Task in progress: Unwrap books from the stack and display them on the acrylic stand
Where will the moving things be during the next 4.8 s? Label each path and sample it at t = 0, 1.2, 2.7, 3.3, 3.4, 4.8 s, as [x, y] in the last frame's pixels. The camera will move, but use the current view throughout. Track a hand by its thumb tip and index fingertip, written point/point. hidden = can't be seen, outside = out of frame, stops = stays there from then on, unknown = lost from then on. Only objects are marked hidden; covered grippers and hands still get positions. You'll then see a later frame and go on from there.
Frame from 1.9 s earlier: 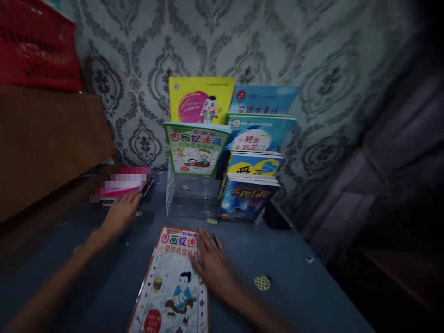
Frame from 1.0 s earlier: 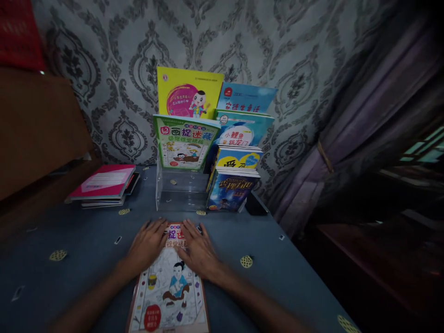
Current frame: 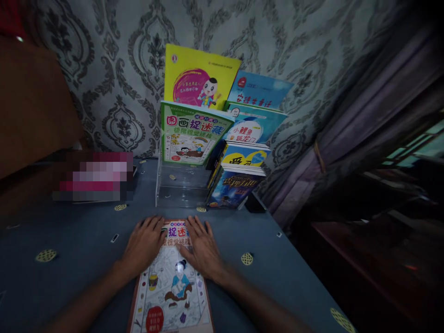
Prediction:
left hand: [163, 229]/[165, 220] [100, 192]/[104, 180] [176, 190]/[184, 187] [160, 227]/[169, 224] [159, 227]/[167, 224] [148, 222]/[155, 217]

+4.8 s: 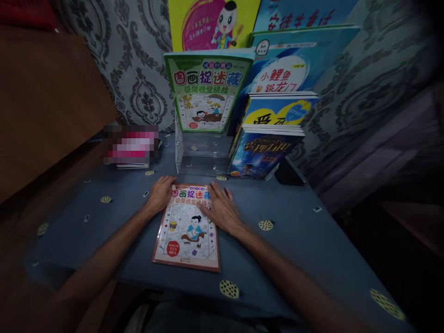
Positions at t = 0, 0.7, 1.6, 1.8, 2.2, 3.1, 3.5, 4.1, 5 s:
orange-bordered picture book: [189, 225] [189, 225] [189, 225] [189, 225] [189, 225] [189, 225] [189, 225] [195, 218] [194, 219]
left hand: [172, 184]/[178, 182] [182, 191]/[188, 187] [181, 191]/[187, 188] [181, 189]/[191, 183] [184, 190]/[193, 182] [180, 187]/[185, 180] [176, 184]/[181, 177] [182, 188]/[181, 184] [182, 188]/[181, 183]
right hand: [198, 202]/[206, 186] [201, 203]/[209, 185] [182, 269]/[170, 244] [181, 265]/[171, 239] [193, 223]/[191, 202] [218, 191]/[216, 180] [218, 190]/[217, 182] [214, 196]/[213, 183] [167, 265]/[159, 241]

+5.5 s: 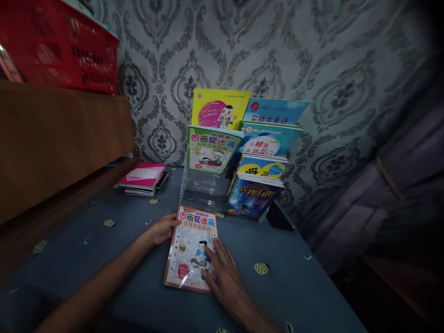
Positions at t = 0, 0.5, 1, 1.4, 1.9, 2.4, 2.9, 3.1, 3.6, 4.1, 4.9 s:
orange-bordered picture book: [193, 247] [199, 246] [192, 251] [192, 237] [194, 224] [198, 223] [196, 219] [196, 219] [193, 227] [199, 213] [196, 205]
left hand: [185, 224]/[185, 218] [182, 228]/[186, 218] [175, 227]/[182, 219] [176, 213]/[182, 209] [177, 198]/[181, 197] [187, 215]/[189, 212] [183, 200]/[185, 198] [186, 214]/[185, 207] [181, 238]/[182, 228] [188, 226]/[188, 223] [171, 206]/[172, 202]
right hand: [204, 271]/[202, 248] [216, 248]/[212, 233] [215, 250]/[204, 241] [215, 232]/[206, 232] [216, 214]/[204, 214] [218, 224]/[209, 222] [217, 209]/[210, 214] [218, 203]/[212, 201] [208, 248]/[204, 246] [208, 236]/[201, 233] [210, 213]/[204, 200]

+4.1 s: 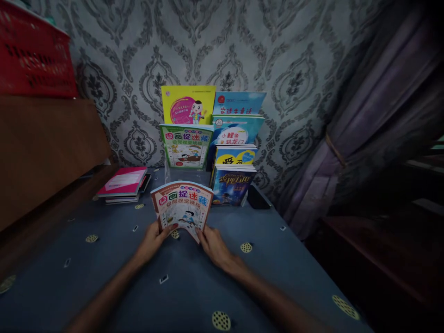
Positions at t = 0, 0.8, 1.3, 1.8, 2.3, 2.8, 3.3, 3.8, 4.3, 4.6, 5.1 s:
orange-bordered picture book: [183, 209] [176, 203] [150, 101] outside [186, 31] [188, 56] [189, 74] [188, 77] [187, 79] [189, 81] hidden
left hand: [175, 224]/[176, 221] [154, 208]/[156, 204] unknown
right hand: [196, 229]/[189, 228] [193, 207]/[186, 196] [179, 107]/[173, 102] outside [210, 6]/[204, 15] [209, 35]/[204, 44] [207, 53]/[205, 61] [205, 75]/[206, 75] [205, 86]/[205, 87] [200, 90]/[201, 94] [202, 95]/[204, 102]

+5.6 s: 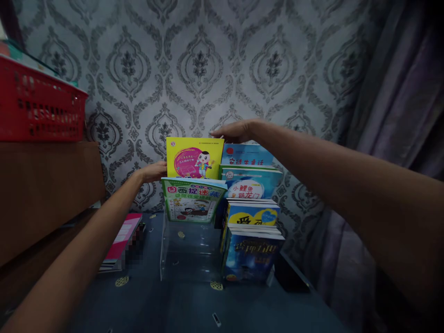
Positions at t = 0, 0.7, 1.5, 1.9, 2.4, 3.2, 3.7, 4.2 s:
pink picture book: [123, 235] [123, 235] [123, 235] [123, 235] [105, 241] [101, 257] [100, 319] outside
left hand: [178, 172]/[180, 171] [181, 167]/[185, 164] [178, 170]/[182, 163] [137, 209]/[135, 209] [113, 267]/[115, 239] [89, 281]/[114, 261] outside outside
right hand: [209, 136]/[211, 145] [208, 128]/[215, 141] [218, 109]/[216, 120] outside outside outside outside/[150, 315] outside

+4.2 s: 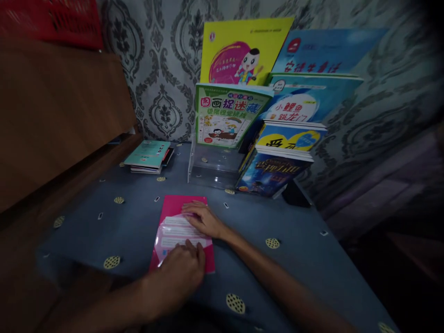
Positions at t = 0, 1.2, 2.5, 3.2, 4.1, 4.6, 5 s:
pink picture book: [182, 233] [184, 239] [183, 264] [190, 249] [196, 232] [199, 236] [200, 238]
left hand: [188, 276]/[201, 248] [177, 214]/[178, 202] [146, 303]/[164, 257] [152, 259]/[168, 244] [181, 204]/[179, 199] [182, 208]/[184, 201] [182, 209]/[185, 199]
right hand: [185, 217]/[179, 214] [186, 219]/[191, 200] outside/[196, 288] [221, 264]/[211, 247] [216, 219]/[219, 228] [216, 214]/[214, 217] [192, 213]/[191, 201]

